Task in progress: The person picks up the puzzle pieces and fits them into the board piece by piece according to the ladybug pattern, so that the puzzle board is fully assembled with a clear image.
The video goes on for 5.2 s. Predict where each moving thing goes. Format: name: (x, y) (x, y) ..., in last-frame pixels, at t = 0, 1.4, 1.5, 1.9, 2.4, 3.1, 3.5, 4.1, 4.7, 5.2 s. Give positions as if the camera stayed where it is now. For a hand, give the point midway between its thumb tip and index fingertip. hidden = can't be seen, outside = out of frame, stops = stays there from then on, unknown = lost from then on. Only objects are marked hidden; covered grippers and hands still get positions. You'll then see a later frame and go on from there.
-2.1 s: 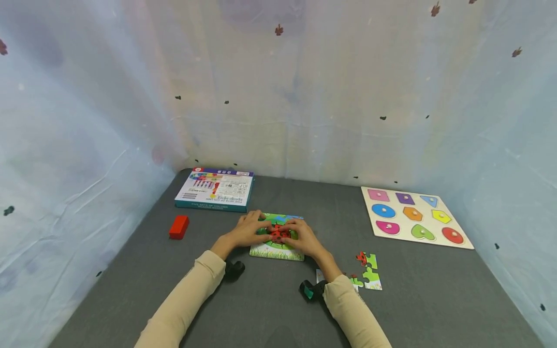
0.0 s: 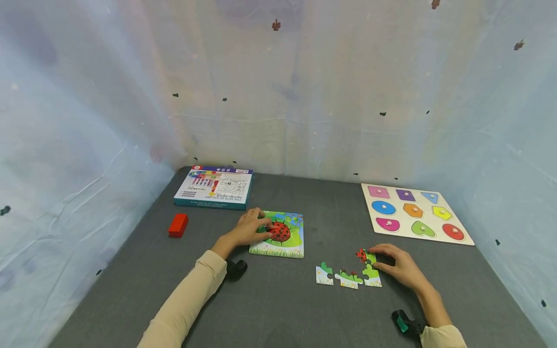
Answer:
red and green puzzle piece: (366, 257) (294, 235) stops
right hand: (369, 259) (295, 237) (293, 237) (291, 237) (291, 238) (291, 238) (292, 237) (294, 228) stops

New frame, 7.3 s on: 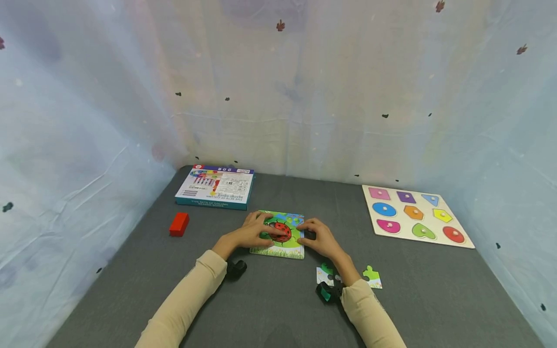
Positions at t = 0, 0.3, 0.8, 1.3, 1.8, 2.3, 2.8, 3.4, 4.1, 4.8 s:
white and dark green corner puzzle piece: (325, 275) (325, 275) (325, 275) (325, 275) (325, 275) (325, 275) (325, 275) (325, 275) (324, 274) (295, 252)
right hand: (294, 236) (293, 236) (294, 237) (293, 236) (294, 235) (293, 235) (296, 235) (316, 261) (319, 277) (290, 255)

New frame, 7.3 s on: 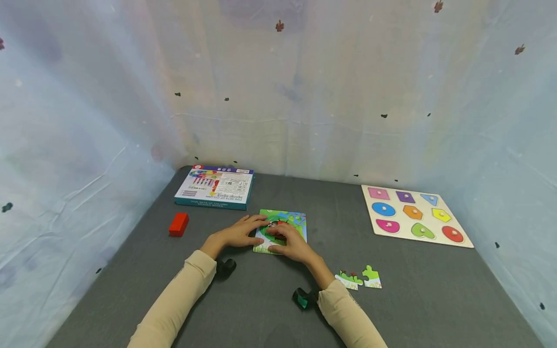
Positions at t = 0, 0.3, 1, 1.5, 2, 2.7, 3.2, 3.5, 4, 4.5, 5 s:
elongated green and white edge puzzle piece: (350, 280) (350, 280) (350, 280) (350, 280) (350, 280) (350, 280) (350, 280) (350, 280) (350, 280) (350, 279) (335, 268)
right hand: (263, 242) (263, 242) (263, 238) (264, 240) (264, 237) (265, 235) (267, 236) (286, 238) (326, 262) (346, 280) (331, 271)

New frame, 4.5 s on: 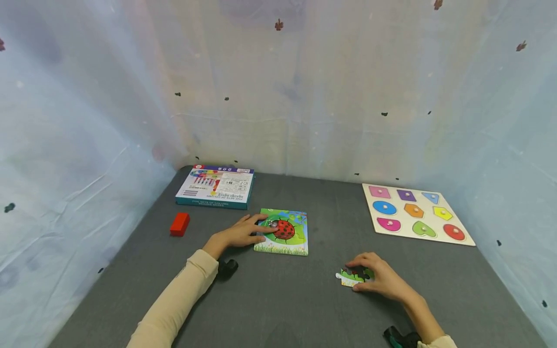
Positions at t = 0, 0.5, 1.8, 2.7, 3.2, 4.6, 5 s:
elongated green and white edge puzzle piece: (350, 277) (335, 267) (281, 243) stops
left hand: (266, 236) (267, 235) (269, 236) (270, 237) (270, 235) (269, 248) (269, 249)
right hand: (347, 279) (332, 270) (278, 245) (280, 240) (280, 243) (283, 242) (315, 248)

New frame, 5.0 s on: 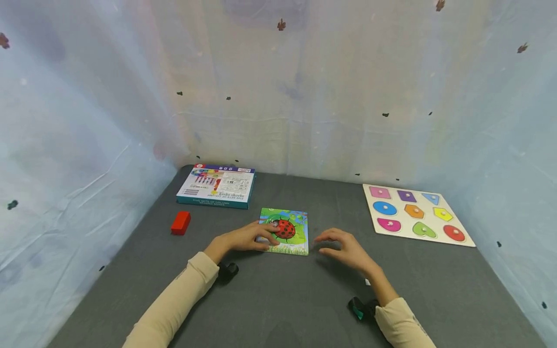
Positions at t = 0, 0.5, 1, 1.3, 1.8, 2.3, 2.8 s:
lime green and white corner puzzle piece: (368, 281) (372, 276) (370, 274) (344, 263) (301, 244) stops
left hand: (270, 248) (269, 250) (269, 250) (269, 250) (270, 250) (274, 249) (283, 247)
right hand: (316, 247) (365, 271) (367, 278) (342, 267) (301, 249) (295, 247) (294, 247)

